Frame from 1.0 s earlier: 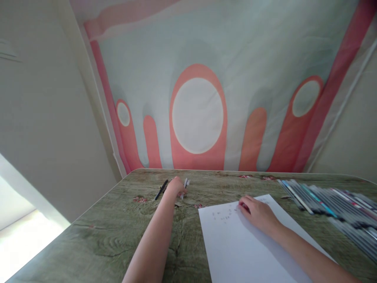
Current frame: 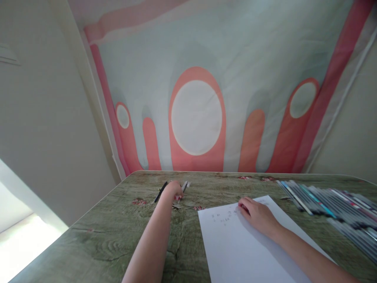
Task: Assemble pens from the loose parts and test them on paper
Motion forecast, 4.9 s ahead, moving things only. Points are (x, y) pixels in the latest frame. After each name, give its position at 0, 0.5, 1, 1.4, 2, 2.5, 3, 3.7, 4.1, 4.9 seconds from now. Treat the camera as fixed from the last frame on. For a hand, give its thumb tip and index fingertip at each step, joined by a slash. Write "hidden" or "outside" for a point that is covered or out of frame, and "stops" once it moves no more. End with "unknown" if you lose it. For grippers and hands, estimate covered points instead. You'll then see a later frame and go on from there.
translucent white pen barrel: (184, 188) (181, 188) (180, 186) (211, 177) (232, 182) (206, 179) (203, 180) (208, 177) (224, 183) (229, 186)
thin dark ink refill: (186, 188) (183, 188) (183, 185) (212, 177) (233, 182) (230, 190) (225, 195) (225, 195) (233, 197) hidden
left hand: (180, 198)/(180, 198) (179, 199)/(179, 198) (180, 194)/(179, 195) (212, 185)/(210, 191) (236, 192)/(238, 195) (213, 180)/(214, 178) (207, 179)/(208, 177) (214, 180)/(215, 178) (228, 187)/(231, 187) (232, 192)/(237, 193)
right hand: (243, 207)/(241, 210) (243, 207)/(241, 210) (243, 208)/(241, 210) (243, 206)/(240, 209) (238, 201)/(238, 207) (240, 204)/(242, 211) (238, 207)/(239, 214) (238, 208)/(240, 214) (238, 204)/(242, 212) (239, 204)/(242, 210)

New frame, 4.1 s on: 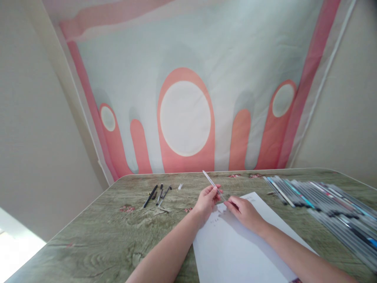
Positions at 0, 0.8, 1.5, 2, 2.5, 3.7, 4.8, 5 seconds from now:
translucent white pen barrel: (212, 183) (217, 186) (221, 188) (224, 184) (228, 186) (228, 192) stops
left hand: (217, 187)/(220, 187) (221, 192)/(226, 193) (223, 195)/(228, 200) (226, 198)/(231, 198) (228, 203)/(231, 201) (227, 195)/(229, 203) (226, 194)/(231, 200) (216, 193)/(215, 199)
right hand: (227, 204)/(231, 211) (228, 203)/(231, 209) (227, 206)/(233, 208) (227, 206)/(230, 197) (227, 206)/(229, 193) (227, 202)/(222, 196) (233, 197)/(226, 189) (231, 199)/(226, 190)

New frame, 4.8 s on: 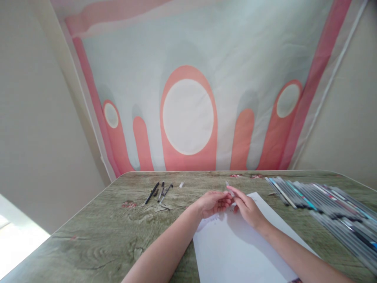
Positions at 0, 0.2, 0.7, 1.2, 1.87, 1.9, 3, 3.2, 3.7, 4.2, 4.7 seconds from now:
small black pen end piece: (172, 186) (172, 186) (172, 186) (172, 186) (174, 179) (176, 178) (227, 188) (227, 189) (227, 190) stops
left hand: (228, 193)/(232, 199) (218, 192)/(217, 198) (176, 189)/(177, 190) (168, 181)/(169, 180) (175, 181)/(175, 182) (177, 180)/(177, 180) (224, 189)/(224, 189) (225, 190)/(224, 189) (226, 192)/(225, 190) stops
right hand: (234, 197)/(228, 188) (232, 198)/(228, 189) (232, 200)/(227, 192) (232, 201)/(227, 192) (232, 200)/(227, 193) (232, 200)/(227, 193) (235, 195)/(231, 189) (235, 195)/(230, 188) (235, 196)/(230, 189) (234, 197)/(233, 195) (233, 197)/(232, 195)

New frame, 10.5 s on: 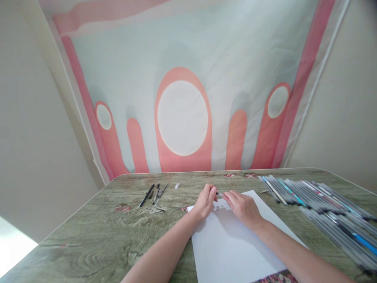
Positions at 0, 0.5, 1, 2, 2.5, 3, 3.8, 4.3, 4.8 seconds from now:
left hand: (214, 190)/(217, 194) (217, 192)/(215, 201) (216, 194)/(218, 195) (217, 192)/(215, 200) (216, 189)/(217, 203) (218, 191)/(216, 202) stops

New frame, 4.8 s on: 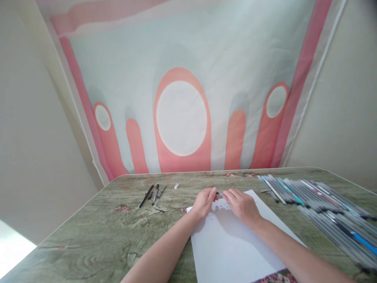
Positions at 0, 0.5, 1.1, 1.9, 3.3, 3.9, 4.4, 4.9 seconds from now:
translucent white pen barrel: (221, 193) (220, 193) (219, 195) (211, 185) (207, 189) stops
left hand: (215, 190)/(217, 200) (217, 193)/(216, 200) (217, 190)/(220, 201) (219, 194)/(221, 196) (221, 195)/(221, 192) stops

